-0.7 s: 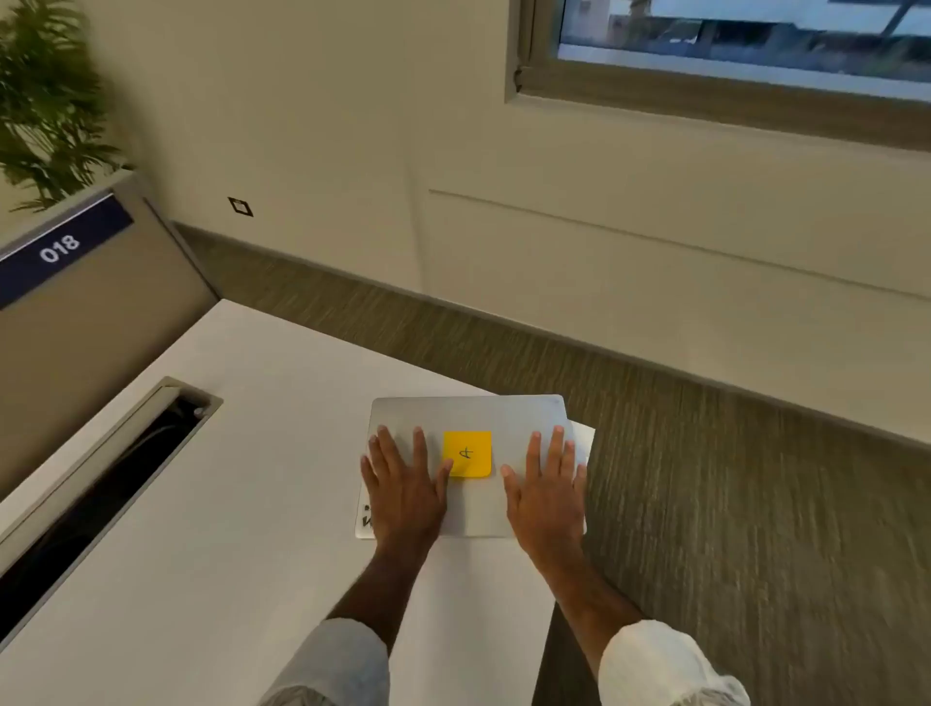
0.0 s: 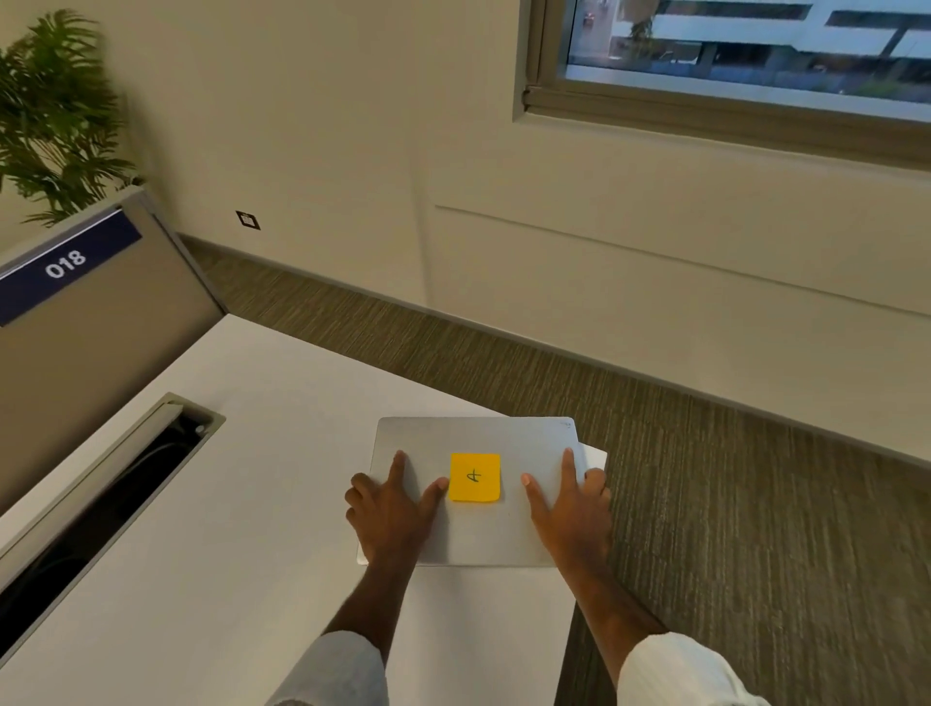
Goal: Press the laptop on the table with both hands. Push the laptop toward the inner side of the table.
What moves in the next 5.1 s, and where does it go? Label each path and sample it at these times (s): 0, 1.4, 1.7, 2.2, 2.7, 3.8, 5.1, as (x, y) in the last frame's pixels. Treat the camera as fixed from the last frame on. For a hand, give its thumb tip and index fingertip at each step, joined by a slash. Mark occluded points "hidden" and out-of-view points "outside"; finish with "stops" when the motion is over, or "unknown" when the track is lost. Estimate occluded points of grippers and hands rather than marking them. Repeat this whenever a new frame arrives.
silver laptop with yellow sticky note: (476, 488) (352, 585) (255, 663) outside outside outside outside
left hand: (444, 478)/(397, 461) (293, 585)/(220, 552) (180, 684)/(91, 657) outside outside outside outside
right hand: (528, 478)/(573, 454) (405, 549)/(456, 486) (315, 605)/(370, 525) outside/(173, 656) outside outside outside

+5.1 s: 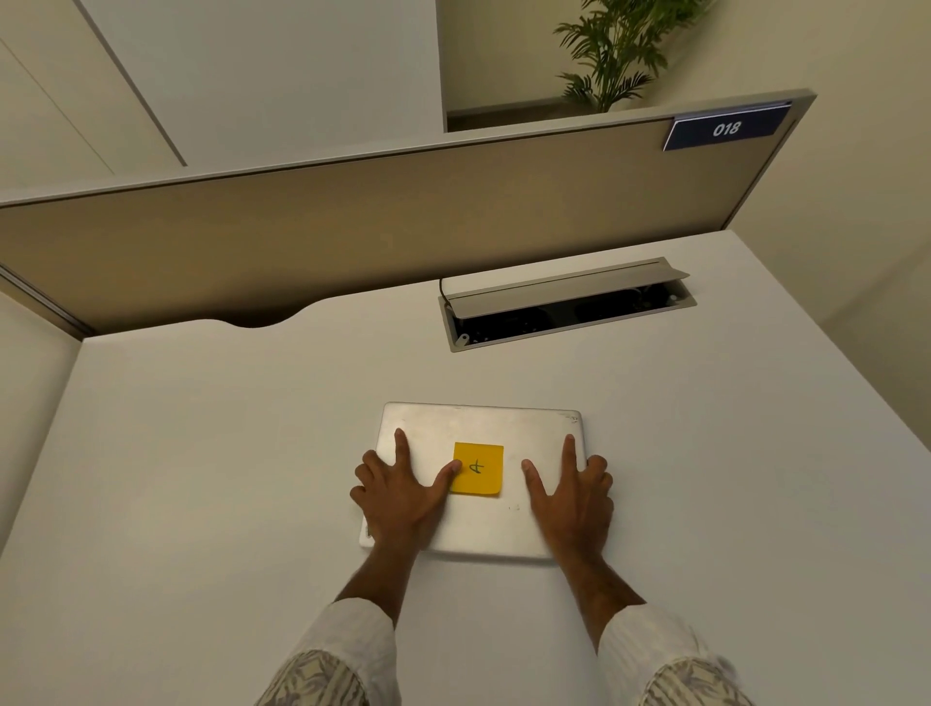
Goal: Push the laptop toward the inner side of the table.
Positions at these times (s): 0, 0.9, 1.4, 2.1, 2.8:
silver laptop with yellow sticky note: (479, 477) (471, 476) (435, 491) (431, 496) (430, 497)
left hand: (451, 459)/(394, 435) (411, 456)/(371, 420) (368, 485)/(326, 449) (361, 504)/(349, 465) (361, 496)/(329, 465)
right hand: (530, 464)/(575, 444) (522, 454)/(566, 424) (483, 459)/(524, 422) (477, 465)/(517, 433) (477, 466)/(508, 428)

